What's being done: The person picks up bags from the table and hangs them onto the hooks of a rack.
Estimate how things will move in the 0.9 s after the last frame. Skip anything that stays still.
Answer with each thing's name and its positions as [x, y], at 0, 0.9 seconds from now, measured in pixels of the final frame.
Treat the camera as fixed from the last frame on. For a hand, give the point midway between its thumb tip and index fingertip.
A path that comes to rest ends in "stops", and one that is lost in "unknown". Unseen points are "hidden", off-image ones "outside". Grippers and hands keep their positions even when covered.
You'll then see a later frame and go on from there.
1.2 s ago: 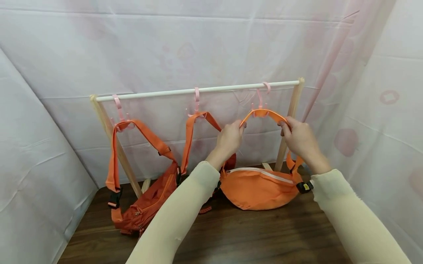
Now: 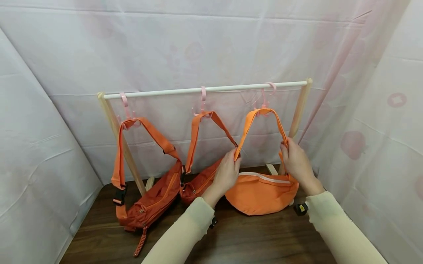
left hand: [239, 154] [231, 171]
right hand: [281, 143] [283, 154]

